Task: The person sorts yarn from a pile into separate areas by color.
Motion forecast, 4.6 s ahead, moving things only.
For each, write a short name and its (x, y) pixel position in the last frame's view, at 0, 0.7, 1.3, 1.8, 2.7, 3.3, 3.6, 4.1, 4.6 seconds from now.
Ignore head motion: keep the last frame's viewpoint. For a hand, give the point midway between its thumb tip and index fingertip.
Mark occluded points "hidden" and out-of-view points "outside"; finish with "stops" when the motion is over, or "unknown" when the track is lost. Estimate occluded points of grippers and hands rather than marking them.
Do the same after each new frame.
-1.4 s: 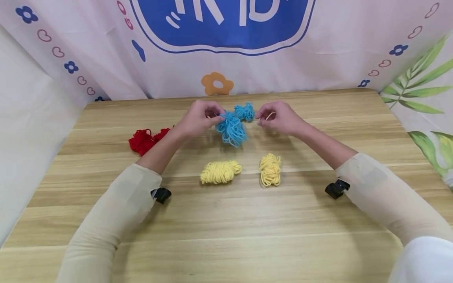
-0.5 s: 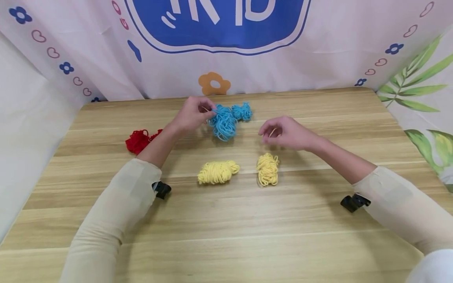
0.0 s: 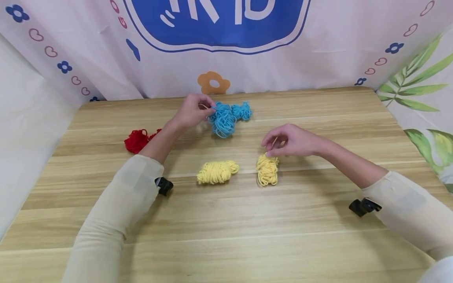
small loose yellow yarn bundle: (267, 170) (267, 170) (265, 172) (265, 174) (267, 160) (272, 148) (274, 143) (278, 137) (283, 129)
left hand: (209, 110) (207, 111) (207, 111) (203, 112) (201, 123) (209, 135) (213, 140) (215, 148) (220, 156)
right hand: (259, 152) (265, 161) (264, 161) (264, 162) (271, 150) (277, 139) (279, 135) (285, 131) (291, 124)

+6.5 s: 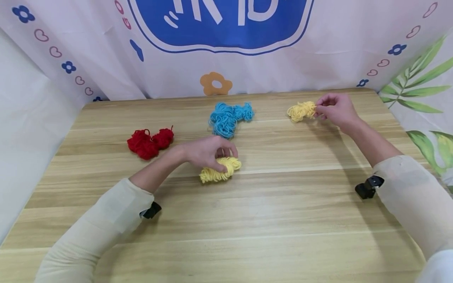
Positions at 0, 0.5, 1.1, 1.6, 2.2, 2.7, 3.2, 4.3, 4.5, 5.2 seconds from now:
long wound yellow yarn bundle: (220, 171) (224, 165) (231, 159) (240, 153) (256, 146) (270, 140) (277, 136) (292, 130) (296, 126) (298, 120)
left hand: (225, 167) (229, 158) (233, 150) (239, 144) (253, 136) (263, 129) (268, 126) (278, 118) (278, 118) (280, 115)
right hand: (308, 108) (309, 113) (309, 114) (310, 116) (311, 116) (315, 118) (320, 125) stops

